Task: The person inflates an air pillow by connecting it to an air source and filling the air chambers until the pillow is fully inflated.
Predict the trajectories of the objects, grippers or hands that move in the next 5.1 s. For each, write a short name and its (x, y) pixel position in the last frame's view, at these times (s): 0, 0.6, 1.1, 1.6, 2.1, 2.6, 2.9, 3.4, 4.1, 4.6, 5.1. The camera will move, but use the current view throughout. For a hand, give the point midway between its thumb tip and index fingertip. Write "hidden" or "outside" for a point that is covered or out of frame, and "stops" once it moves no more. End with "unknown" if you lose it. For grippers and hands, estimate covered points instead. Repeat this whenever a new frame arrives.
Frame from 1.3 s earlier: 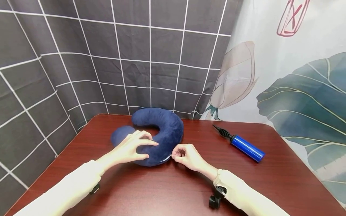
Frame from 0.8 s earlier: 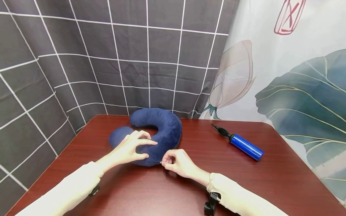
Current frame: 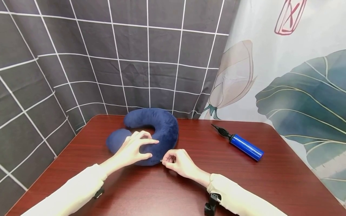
navy blue U-shaped neck pillow: (150, 136) (148, 136) (147, 136) (147, 136) (147, 136) (150, 137) (151, 138) (155, 140) (156, 141) stops
left hand: (157, 151) (159, 149) (162, 146) (140, 147) (135, 146) (148, 148) (152, 150) (155, 153) (167, 153) (171, 154) (170, 154)
right hand: (165, 164) (166, 162) (172, 158) (179, 153) (184, 153) (189, 150) (190, 149) (193, 146) (195, 141) (192, 140) (186, 141)

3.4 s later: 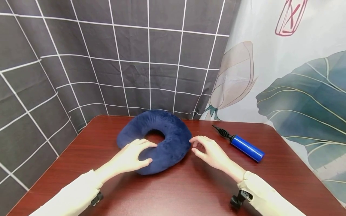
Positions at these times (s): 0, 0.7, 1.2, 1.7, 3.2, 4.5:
left hand: (156, 154) (167, 153) (171, 155) (170, 155) (153, 138) (135, 139)
right hand: (193, 147) (196, 142) (193, 141) (186, 142) (189, 135) (197, 139)

